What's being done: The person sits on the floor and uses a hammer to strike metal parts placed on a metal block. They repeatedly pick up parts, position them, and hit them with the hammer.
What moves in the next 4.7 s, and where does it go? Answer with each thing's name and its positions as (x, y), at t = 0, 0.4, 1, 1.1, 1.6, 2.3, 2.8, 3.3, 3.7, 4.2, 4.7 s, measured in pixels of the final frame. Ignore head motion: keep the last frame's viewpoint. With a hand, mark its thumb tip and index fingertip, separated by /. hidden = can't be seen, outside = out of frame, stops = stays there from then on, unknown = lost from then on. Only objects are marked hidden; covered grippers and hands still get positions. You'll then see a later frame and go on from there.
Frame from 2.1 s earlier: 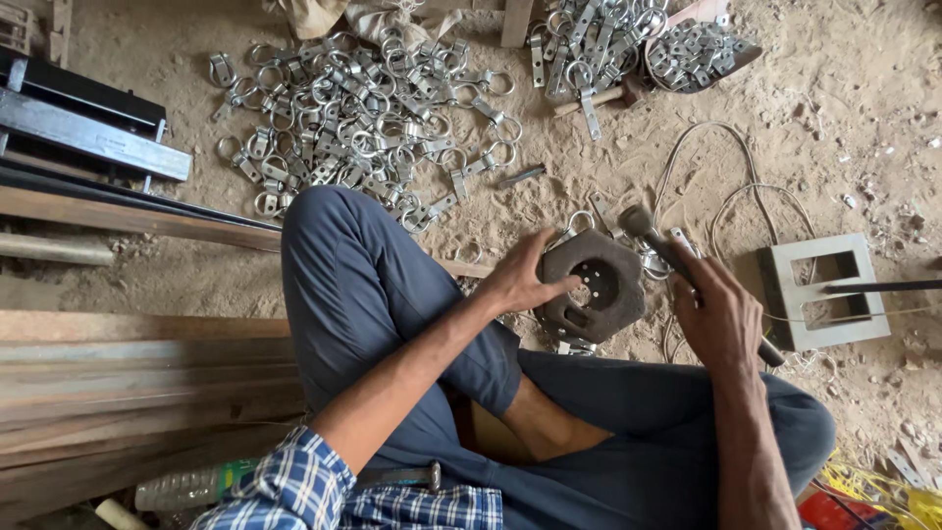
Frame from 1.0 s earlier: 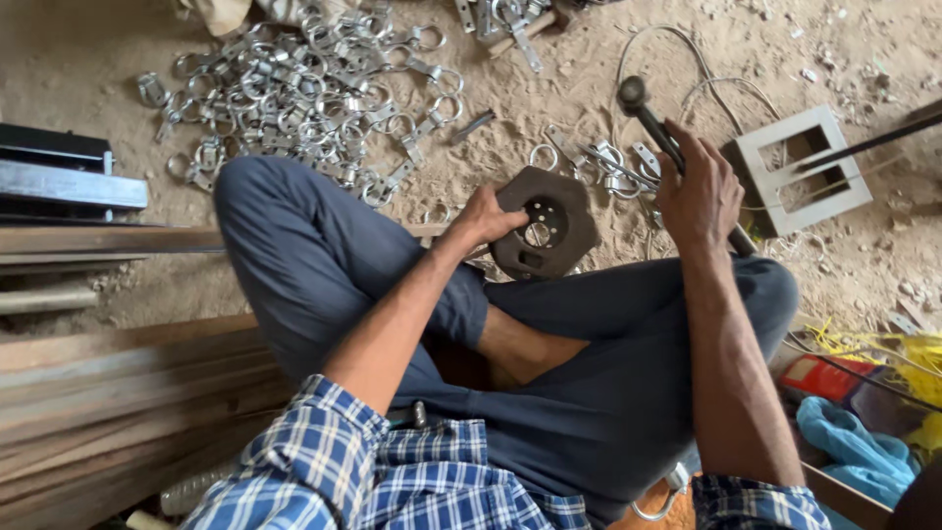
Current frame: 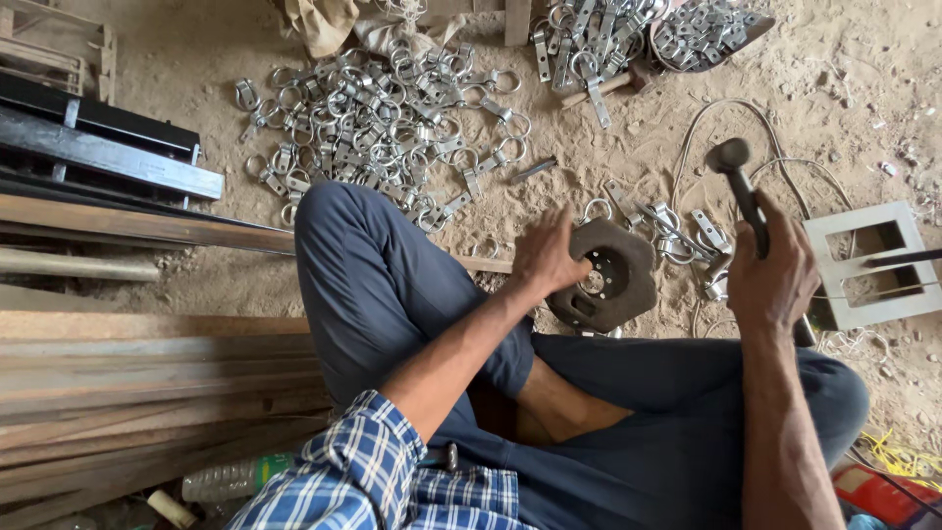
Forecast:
metal hammer: (743, 196) (780, 168) (758, 277) (749, 283) (780, 274) (613, 262) (603, 228) (623, 213) (630, 213) (661, 202) (715, 186)
hexagonal metal block: (602, 277) (592, 259) (599, 267) (603, 267) (610, 259) (610, 253) (595, 253) (591, 258) (602, 256) (601, 248) (622, 255)
steel ring with strap: (624, 208) (624, 208) (624, 208) (624, 208) (624, 208) (624, 208) (624, 208) (624, 208) (627, 165) (645, 192) (641, 182)
left hand: (590, 262)/(571, 207) (648, 282)/(643, 222) (646, 286)/(646, 231) (649, 287)/(648, 234) (647, 286)/(649, 232) (641, 283)/(642, 229) (634, 282)/(625, 231) (633, 280)/(639, 237) (644, 280)/(646, 236) (649, 275)/(648, 218) (674, 237)/(663, 178)
right hand: (746, 226)/(763, 198) (774, 205)/(772, 201) (768, 262)/(757, 267) (763, 272)/(750, 272) (779, 262)/(785, 267) (607, 283)/(618, 291) (594, 242)/(614, 232) (605, 220)/(641, 216) (612, 205)/(622, 215) (649, 191)/(665, 196) (688, 170)/(692, 178)

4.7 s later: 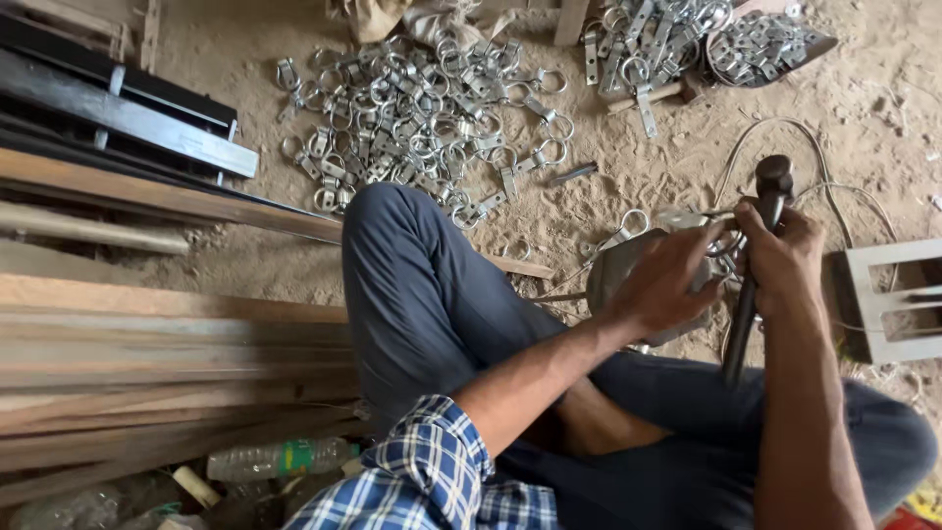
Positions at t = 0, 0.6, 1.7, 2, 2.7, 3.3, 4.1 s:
metal hammer: (762, 228) (699, 318) (671, 310) stops
steel ring with strap: (692, 219) (634, 183) (534, 140) (559, 179) (558, 170) (460, 175) (461, 166)
left hand: (711, 278)/(710, 214) (628, 185)/(632, 183) (531, 148)/(523, 147) (569, 196)/(566, 200) (561, 179)/(550, 190) (491, 161)/(462, 166) (488, 152)/(465, 159)
right hand: (735, 207)/(738, 216) (681, 334)/(717, 319) (692, 358)/(720, 370) (685, 354)/(714, 367) (689, 360)/(717, 373) stops

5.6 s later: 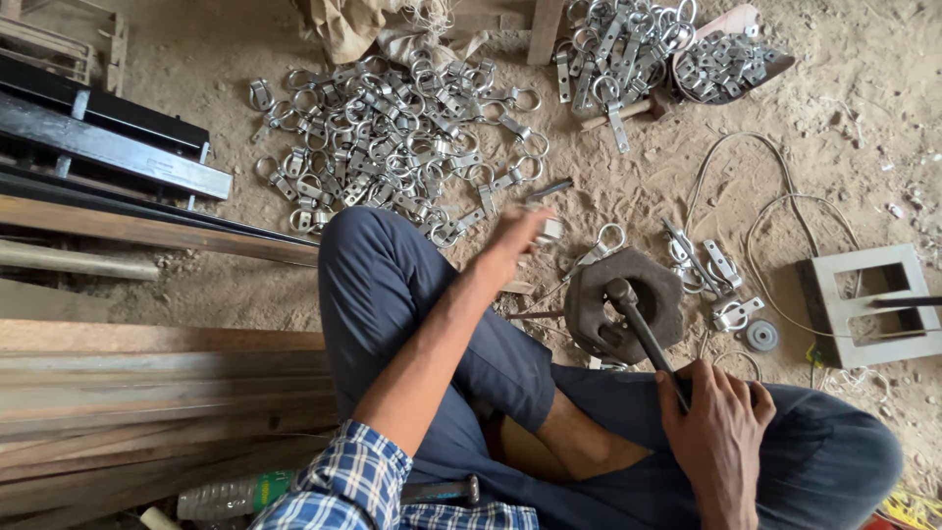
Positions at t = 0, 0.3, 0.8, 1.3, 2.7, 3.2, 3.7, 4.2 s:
metal hammer: (639, 324) (637, 325) (635, 324) (635, 327) (636, 330) (636, 330) (639, 326) (646, 343)
steel ring with strap: (546, 230) (426, 219) (569, 242) (503, 204) (483, 188) (569, 260) (461, 278) (453, 280)
left hand: (545, 217)/(548, 223) (468, 194)/(444, 211) (573, 225)/(563, 235) (509, 219)/(498, 203) (498, 185)/(478, 171) (574, 237)/(562, 261) (440, 244)/(452, 232) (372, 266)/(382, 246)

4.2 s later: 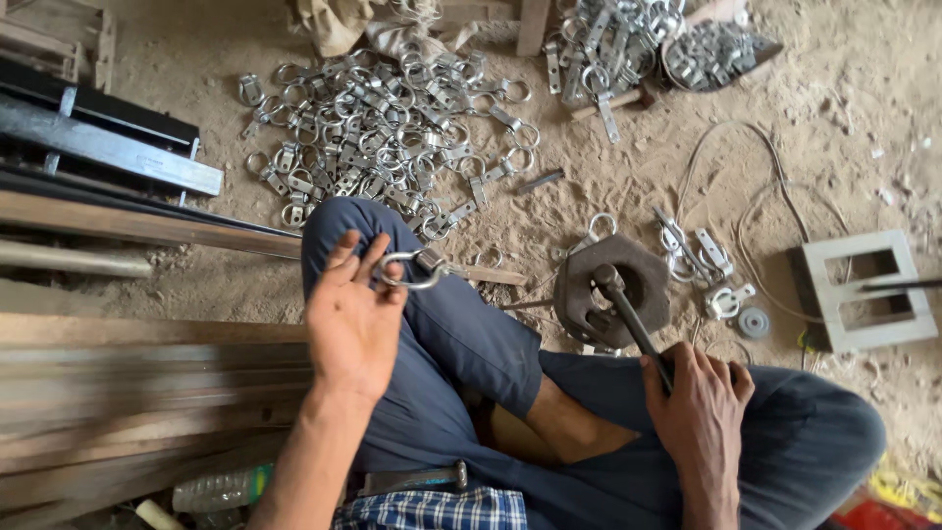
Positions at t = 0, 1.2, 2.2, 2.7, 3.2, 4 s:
metal hammer: (627, 314) (755, 303) (779, 318) (804, 389) (765, 376) (793, 378)
steel ring with strap: (418, 266) (581, 265) (583, 280) stops
steel punch: (417, 478) (417, 478) (417, 478) (417, 478) (432, 489) (669, 277)
left hand: (344, 260)/(353, 239) (580, 247)/(565, 222) (577, 259)/(585, 237) (568, 320)/(563, 299) (404, 496)/(428, 458) (663, 296)/(672, 269)
right hand: (644, 356)/(667, 364) (742, 361)/(713, 369) (734, 368)/(711, 383) (742, 420)/(751, 407) (714, 415)/(723, 398) (750, 421)/(748, 398)

